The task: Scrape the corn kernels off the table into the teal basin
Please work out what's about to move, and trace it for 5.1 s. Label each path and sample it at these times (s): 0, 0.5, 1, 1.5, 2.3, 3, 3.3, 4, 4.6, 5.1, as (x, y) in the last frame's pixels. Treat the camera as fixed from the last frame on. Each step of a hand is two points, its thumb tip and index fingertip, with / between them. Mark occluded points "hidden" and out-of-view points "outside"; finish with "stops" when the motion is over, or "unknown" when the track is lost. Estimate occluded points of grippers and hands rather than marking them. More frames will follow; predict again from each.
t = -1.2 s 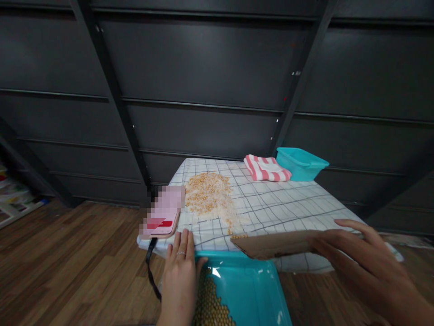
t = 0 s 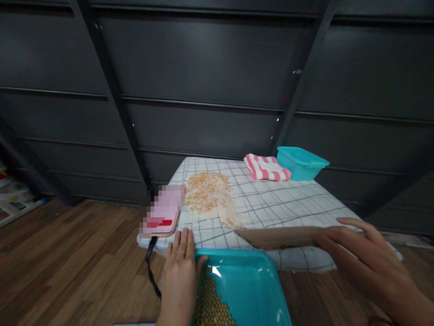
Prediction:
brown cardboard piece: (298, 237) (300, 236) (305, 236) (311, 233) (314, 230) (318, 236) (322, 240) (303, 227) (299, 234) (306, 232)
right hand: (333, 241)/(308, 242) (334, 239)/(308, 239) (342, 237)/(316, 240) (345, 231)/(319, 232) (348, 232)/(324, 231) (352, 239)/(327, 239) (362, 239)/(336, 238) (329, 225)/(309, 227) (329, 232)/(307, 233) (343, 237)/(317, 236)

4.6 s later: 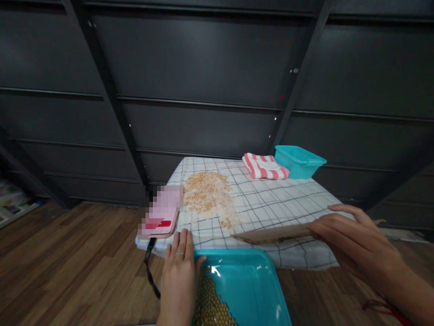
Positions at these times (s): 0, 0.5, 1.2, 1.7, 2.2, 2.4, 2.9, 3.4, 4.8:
brown cardboard piece: (297, 232) (304, 230) (325, 219) (309, 224) (304, 229) (307, 221) (297, 226) (300, 231) (300, 231)
right hand: (327, 230)/(305, 231) (340, 235)/(315, 234) (348, 222)/(326, 221) (335, 224)/(316, 226) (332, 226)/(313, 228) (334, 224)/(311, 224) (328, 224)/(307, 227) (332, 231)/(309, 232) (332, 231)/(308, 234)

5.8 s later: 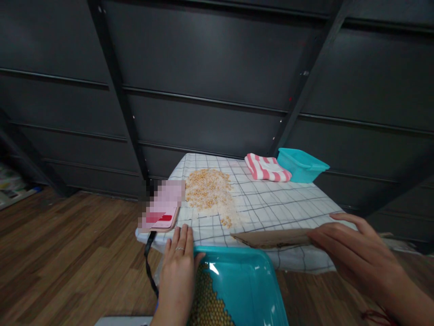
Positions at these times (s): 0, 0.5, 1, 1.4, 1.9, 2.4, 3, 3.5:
brown cardboard piece: (298, 237) (298, 234) (300, 264) (296, 223) (285, 222) (280, 225) (277, 232) (277, 232)
small batch of corn kernels: (228, 222) (228, 223) (228, 221) (228, 221) (230, 226) (229, 233) (228, 246) (226, 248)
right hand: (328, 238)/(306, 239) (326, 238)/(303, 236) (342, 272)/(312, 272) (322, 227)/(298, 224) (296, 224)/(275, 224) (295, 229)/(272, 230) (296, 236)/(275, 236) (297, 238)/(276, 236)

